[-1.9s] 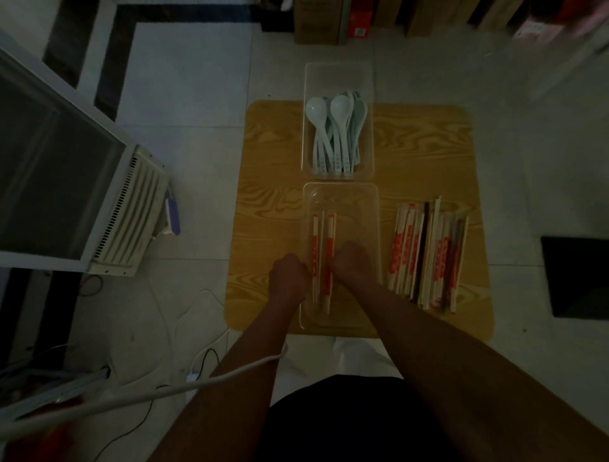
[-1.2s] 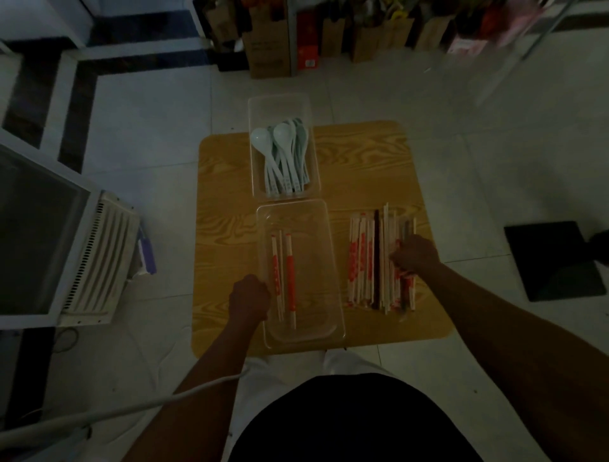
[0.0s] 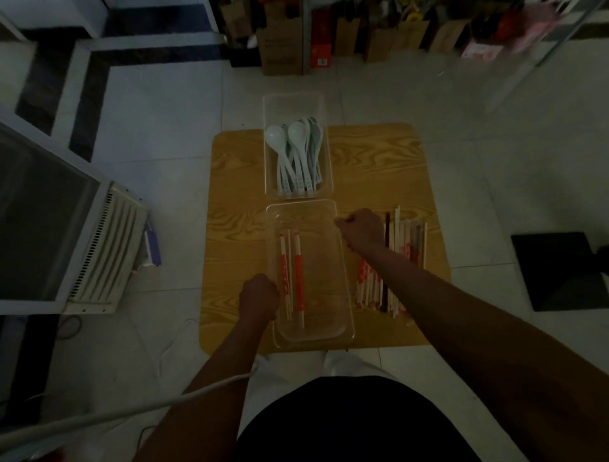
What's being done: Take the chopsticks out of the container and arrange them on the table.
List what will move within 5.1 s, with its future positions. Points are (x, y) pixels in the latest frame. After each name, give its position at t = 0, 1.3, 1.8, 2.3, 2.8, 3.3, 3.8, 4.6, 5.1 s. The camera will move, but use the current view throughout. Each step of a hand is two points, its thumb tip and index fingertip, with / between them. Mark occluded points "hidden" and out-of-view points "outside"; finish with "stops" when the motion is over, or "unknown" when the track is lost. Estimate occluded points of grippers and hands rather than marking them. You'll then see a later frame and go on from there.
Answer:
chopstick pair in red wrapper: (300, 281) (373, 236) (400, 266) (400, 268) hidden hidden hidden hidden hidden
chopstick pair in red wrapper: (285, 276) (285, 276) (285, 276) (285, 276) (285, 275) (302, 282) (297, 282) (289, 286) (291, 278)
single bare wooden chopstick: (291, 271) (291, 271) (291, 271) (291, 271) (291, 271) (291, 271) (295, 272) (313, 254) (399, 265)
left hand: (272, 286)/(270, 296) (274, 291)/(270, 300) (272, 290)/(268, 298) (275, 270)/(264, 271) (293, 277)/(291, 277) (308, 282)/(306, 274) (300, 274)/(301, 275) (295, 285)/(290, 276) (291, 284)/(288, 282)
right hand: (336, 220)/(344, 235) (375, 236)/(377, 247) (402, 259)/(406, 264) (409, 258)/(413, 261) (387, 244)/(393, 259) (354, 251)/(355, 261) (307, 267)/(315, 266) (308, 254)/(319, 255) (397, 267)/(402, 265)

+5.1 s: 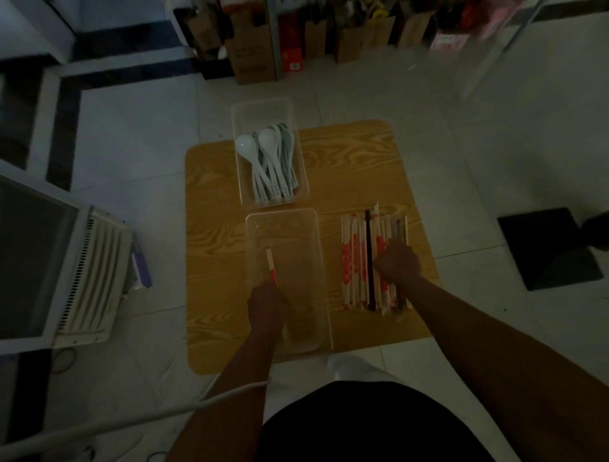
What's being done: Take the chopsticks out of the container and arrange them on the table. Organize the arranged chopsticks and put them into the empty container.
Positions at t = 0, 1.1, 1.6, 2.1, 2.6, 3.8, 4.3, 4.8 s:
bundle of wrapped chopsticks: (375, 261) (377, 260) (377, 259) (373, 257) (374, 260) (382, 195) (377, 205) (376, 210)
chopstick pair in red wrapper: (275, 287) (354, 259) hidden hidden hidden hidden hidden hidden
left hand: (275, 293)/(272, 291) (354, 260)/(355, 263) (351, 256)/(341, 252) (370, 242)/(370, 252) (372, 254)/(374, 254) (402, 205)/(383, 187) (400, 209)/(388, 197) (393, 213)/(385, 201)
right hand: (380, 264)/(385, 262) (407, 253)/(413, 265) (409, 249)/(411, 264) (372, 235)/(378, 246) (357, 246)/(370, 245) (368, 193)/(367, 196) unknown

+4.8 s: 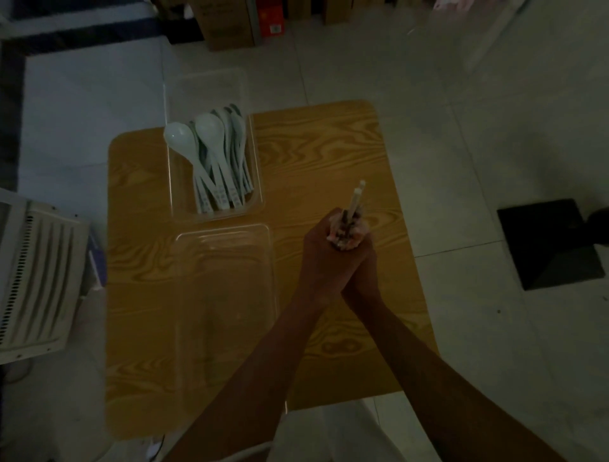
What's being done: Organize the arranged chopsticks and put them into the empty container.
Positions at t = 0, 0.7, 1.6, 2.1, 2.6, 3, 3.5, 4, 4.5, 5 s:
bundle of wrapped chopsticks: (347, 231) (356, 167) (364, 146) (359, 149) (362, 149) (364, 148) (363, 150) (359, 149) stops
left hand: (367, 240)/(358, 222) (338, 173)/(312, 168) (351, 173)/(355, 176) (346, 154)/(353, 161) (348, 154)/(354, 167) (349, 161)/(354, 172) (345, 156)/(351, 168) (347, 158)/(353, 168) (353, 156)/(348, 166) (328, 184)/(322, 176)
right hand: (328, 247)/(333, 235) (340, 178)/(361, 176) (347, 152)/(380, 140) (364, 131)/(383, 141) (378, 145)/(380, 150) (391, 136)/(387, 145) (380, 136)/(380, 137) (376, 142)/(379, 148) (376, 145)/(384, 153) (393, 157)/(399, 167)

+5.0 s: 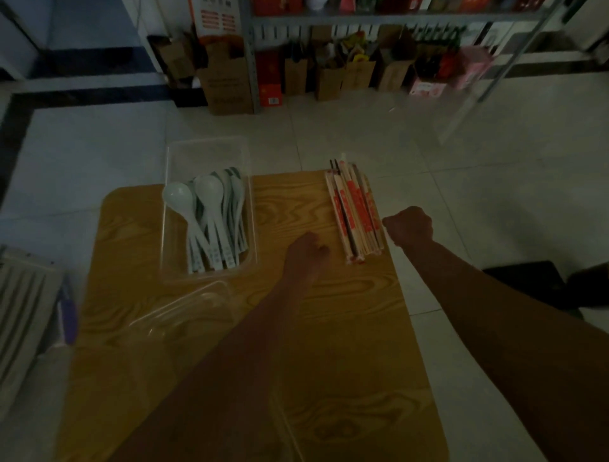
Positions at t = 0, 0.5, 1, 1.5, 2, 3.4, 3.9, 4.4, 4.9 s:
empty clear plastic container: (209, 376) (209, 376) (235, 399) (322, 371) (319, 336) (304, 210) (306, 205) stops
clear plastic container of spoons: (208, 209) (208, 209) (208, 209) (208, 209) (207, 208) (160, 248) stops
left hand: (324, 248)/(318, 238) (207, 308)/(217, 295) (158, 440)/(151, 418) (270, 396)/(261, 376) (231, 316)/(222, 281) (125, 364)/(138, 325) stops
right hand: (387, 222)/(392, 232) (328, 293)/(327, 304) (266, 400)/(279, 399) (362, 366)/(370, 373) (363, 329)/(370, 332) (336, 203)/(345, 197) (333, 198)/(345, 193) (333, 197)/(346, 191) (339, 200)/(350, 197)

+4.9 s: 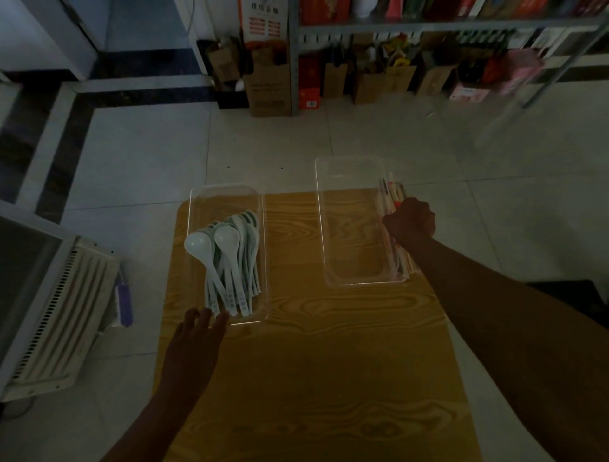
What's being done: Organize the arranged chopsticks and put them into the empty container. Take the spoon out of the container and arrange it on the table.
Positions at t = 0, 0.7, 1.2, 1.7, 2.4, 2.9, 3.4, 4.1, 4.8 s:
clear plastic container of spoons: (227, 254) (229, 262) (220, 322) (235, 391) (242, 401) (240, 405) (245, 399) stops
white soup spoon: (233, 264) (233, 264) (233, 264) (233, 264) (266, 392) (252, 392) (419, 375) (441, 349) (443, 358)
left hand: (207, 358)/(217, 323) (210, 360)/(215, 334) (227, 422)/(222, 406) outside outside/(175, 433) outside/(179, 457) outside/(173, 443) outside/(178, 452) outside/(178, 456)
right hand: (390, 223)/(399, 220) (373, 217)/(376, 225) (265, 377)/(272, 370) outside (232, 441)/(248, 441) (227, 431)/(233, 446) (411, 390)/(417, 393) (438, 361)/(446, 368) (307, 391)/(312, 404)

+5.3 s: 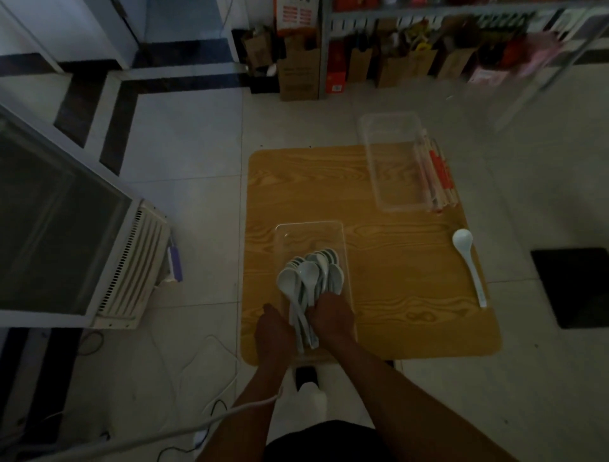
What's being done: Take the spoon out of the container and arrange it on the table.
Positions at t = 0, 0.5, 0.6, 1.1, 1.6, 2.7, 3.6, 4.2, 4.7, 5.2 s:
white soup spoon: (310, 295) (358, 271) (397, 263) (443, 279) (441, 263) stops
white soup spoon: (296, 302) (296, 302) (296, 302) (296, 302) (296, 302) (295, 303) (420, 263) stops
right hand: (316, 304)/(317, 315) (361, 283)/(362, 284) (399, 275)/(400, 274) (445, 287)/(447, 295) (444, 271)/(450, 280) (297, 308)/(305, 310) (409, 271)/(416, 278) (418, 273)/(424, 281) (418, 268)/(426, 275) (358, 270)/(364, 283)

